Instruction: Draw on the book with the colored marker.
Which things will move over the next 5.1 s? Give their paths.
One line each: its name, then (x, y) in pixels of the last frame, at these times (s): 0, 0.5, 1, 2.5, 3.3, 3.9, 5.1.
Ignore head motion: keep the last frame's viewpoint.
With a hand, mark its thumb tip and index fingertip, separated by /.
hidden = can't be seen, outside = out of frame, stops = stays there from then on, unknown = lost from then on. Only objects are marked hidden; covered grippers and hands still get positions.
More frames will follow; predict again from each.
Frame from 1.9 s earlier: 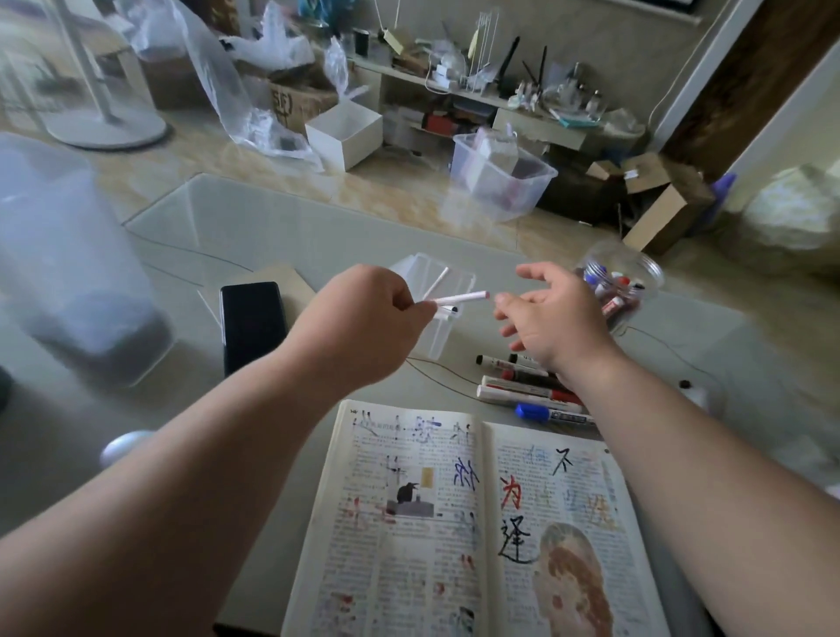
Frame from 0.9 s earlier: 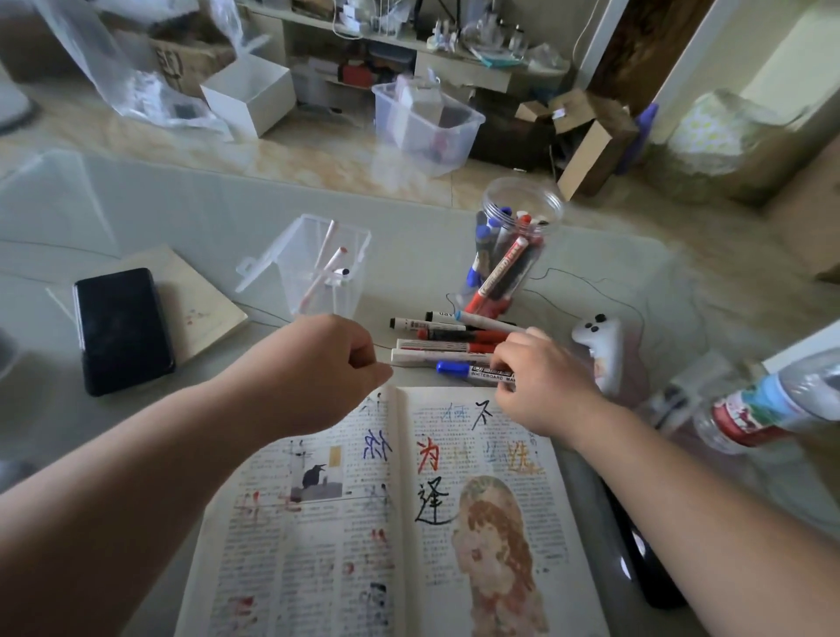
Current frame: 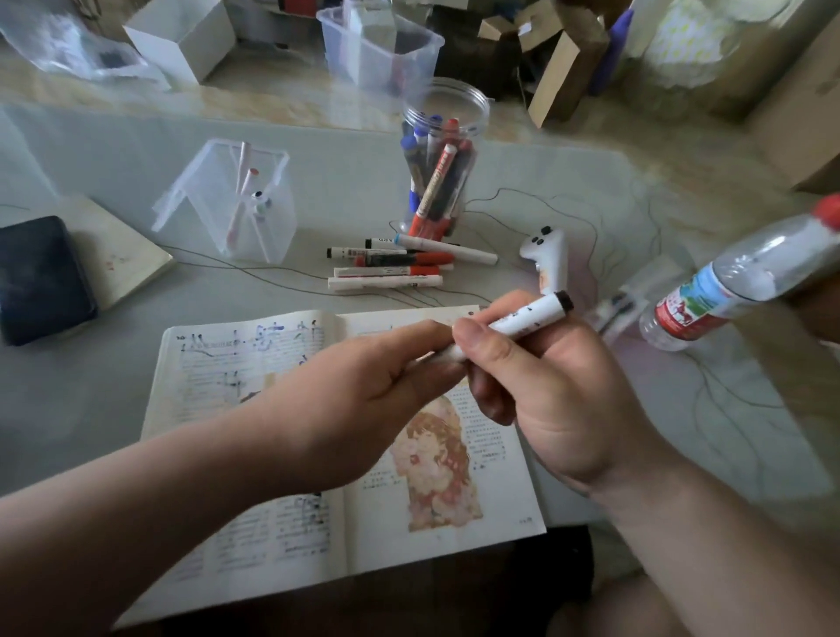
blue-capped whiteboard marker: (505, 328) (508, 367) (497, 370) (497, 377) (500, 381) (486, 324) (427, 348)
left hand: (463, 358)/(472, 373) (411, 445)/(405, 342) (394, 462)/(397, 342) (392, 460)/(394, 341) (394, 461)/(391, 338) (424, 420)/(411, 290) (380, 302)/(369, 356)
right hand: (463, 331)/(467, 351) (474, 374)/(474, 378) (464, 375)/(475, 387) (463, 378)/(479, 392) (472, 389)/(486, 399) (461, 337)/(460, 329) (427, 361)/(421, 345)

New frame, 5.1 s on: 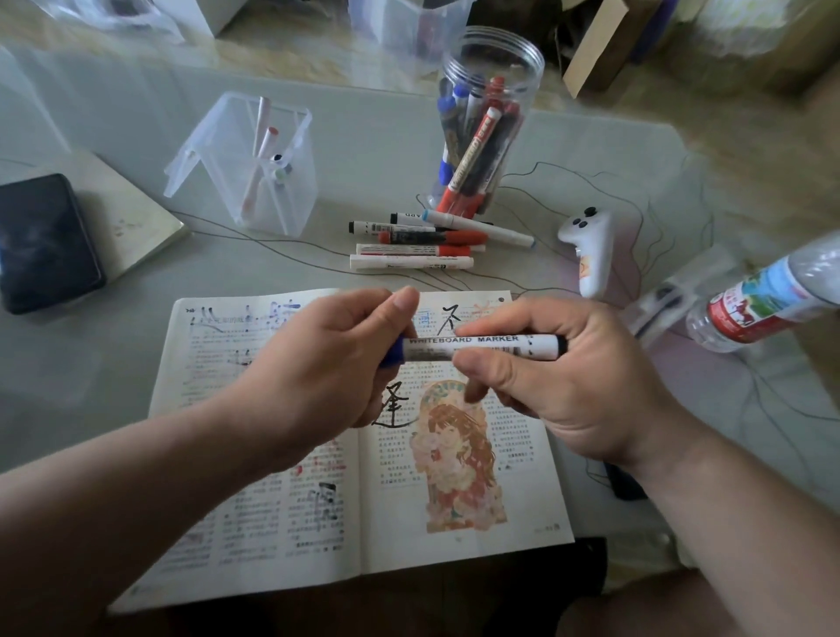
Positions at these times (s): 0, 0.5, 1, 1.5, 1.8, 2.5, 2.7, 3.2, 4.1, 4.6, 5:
blue-capped whiteboard marker: (472, 348) (443, 349) (422, 316) (428, 371) (446, 365) hidden hidden hidden hidden hidden hidden
left hand: (415, 288)/(399, 349) (394, 288)/(374, 359) (365, 267)/(375, 316) (417, 302)/(418, 322) (453, 288)/(455, 301) unknown
right hand: (469, 360)/(460, 341) (455, 340)/(476, 363) (467, 314)/(478, 305) (412, 360)/(435, 352) (428, 346)/(442, 282) unknown

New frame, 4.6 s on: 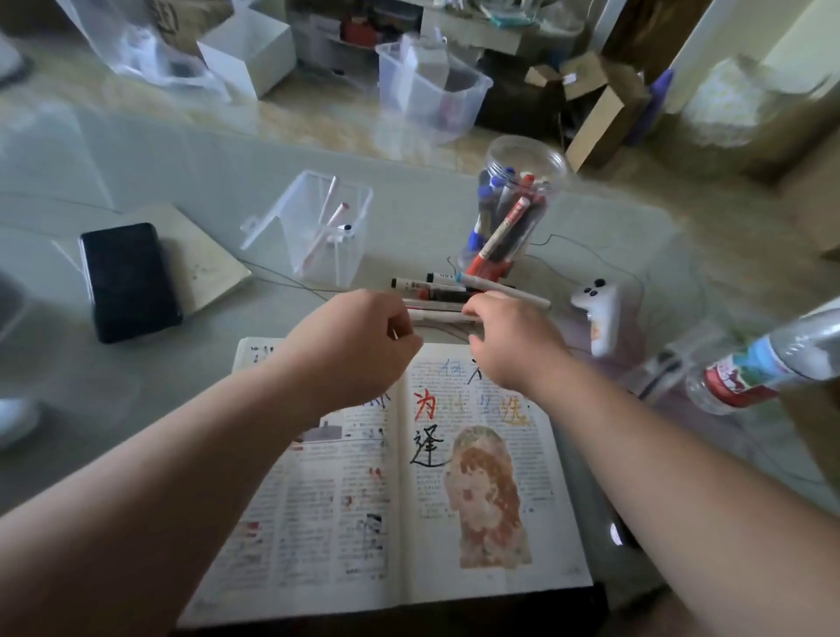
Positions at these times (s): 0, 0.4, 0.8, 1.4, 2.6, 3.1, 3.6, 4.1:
all-white marker: (444, 318) (436, 325) (514, 375) (601, 396) (555, 429) (566, 418) (558, 428) (561, 427)
left hand: (415, 330)/(405, 347) (395, 333)/(390, 346) (484, 394)/(486, 363) (554, 415)/(532, 435) (453, 430)/(450, 410) (444, 425)/(452, 415) (445, 425)/(451, 421) (451, 434)/(442, 430)
right hand: (475, 330)/(462, 310) (476, 329)/(459, 324) (512, 373)/(518, 379) (548, 394)/(553, 412) (509, 430)/(524, 437) (525, 422)/(538, 429) (514, 430)/(532, 439) (519, 428)/(538, 438)

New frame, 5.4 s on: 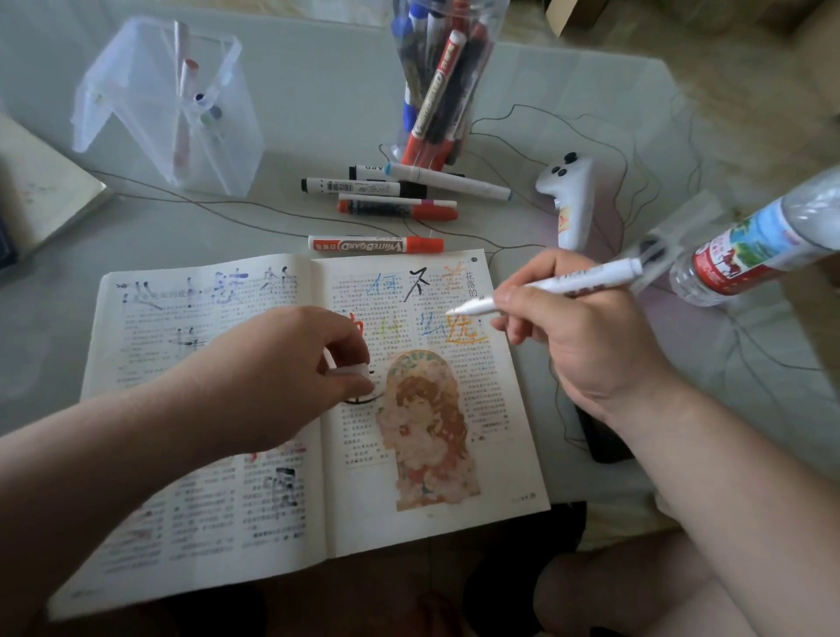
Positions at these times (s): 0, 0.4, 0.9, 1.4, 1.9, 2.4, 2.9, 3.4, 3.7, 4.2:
all-white marker: (547, 288) (525, 261) (532, 281) (490, 305) (474, 291) (350, 197) (184, 59) (144, 77) stops
white marker with red cap: (375, 244) (375, 244) (375, 244) (375, 244) (375, 244) (375, 244) (375, 244) (366, 241) (366, 223) (501, 352)
left hand: (380, 375)/(364, 368) (419, 339)/(411, 314) (401, 352)/(401, 332) (410, 362)/(406, 351) (403, 340)/(383, 347) (237, 245)/(233, 226) outside (100, 102)/(112, 124) (204, 187)/(192, 201) (414, 393)/(412, 411)
right hand: (496, 293)/(506, 301) (495, 273)/(500, 281) (488, 296)/(488, 300) (430, 326)/(435, 324) (398, 281)/(413, 319) (245, 67)/(291, 136) outside (401, 238)/(389, 229) (408, 233)/(394, 228) (437, 351)/(434, 363)

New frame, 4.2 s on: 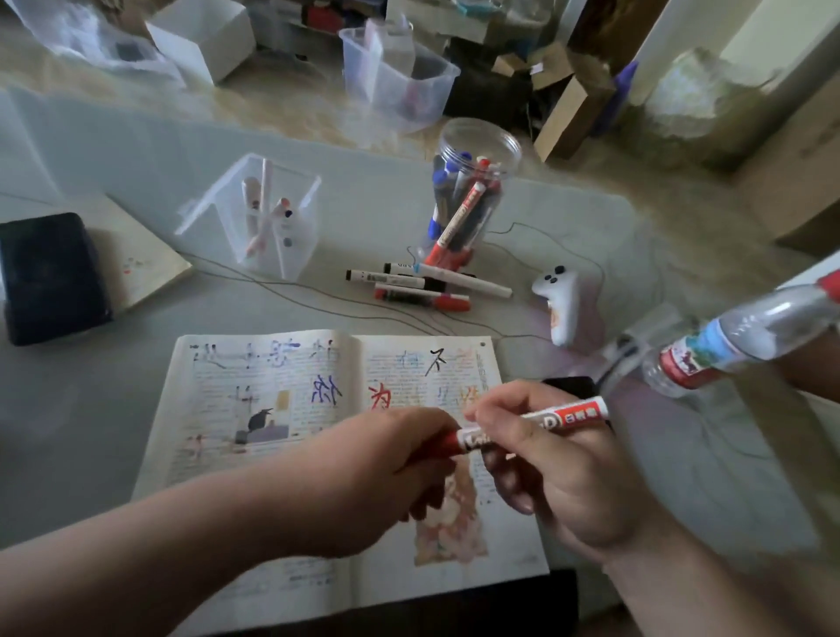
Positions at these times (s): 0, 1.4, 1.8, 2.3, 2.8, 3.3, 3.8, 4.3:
white marker with red cap: (518, 426) (555, 428) (545, 438) (552, 434) stops
left hand: (451, 454)/(450, 468) (453, 490)/(441, 409) stops
right hand: (482, 420)/(473, 430) (516, 431)/(529, 433) (510, 439)/(524, 447) (515, 437)/(531, 447) (518, 432)/(541, 443) (517, 438)/(537, 449) (519, 444)/(537, 453) (521, 442)/(543, 450)

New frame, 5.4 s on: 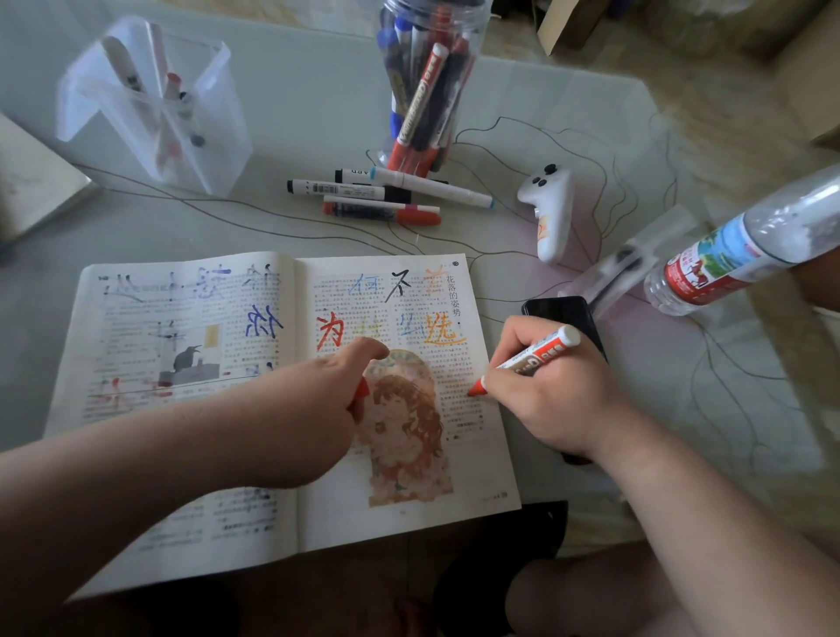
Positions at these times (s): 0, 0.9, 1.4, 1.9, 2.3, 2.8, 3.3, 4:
white marker with red cap: (526, 360) (464, 305) (420, 300) (402, 294) (670, 227) hidden outside hidden
left hand: (346, 399)/(392, 346) (379, 375)/(369, 367) (344, 348)/(340, 346) (345, 334)/(341, 344) (597, 357)/(614, 351) outside outside outside
right hand: (484, 377)/(510, 383) (409, 330)/(410, 332) (341, 310)/(358, 335) (335, 306)/(346, 340) (776, 153)/(704, 225) unknown

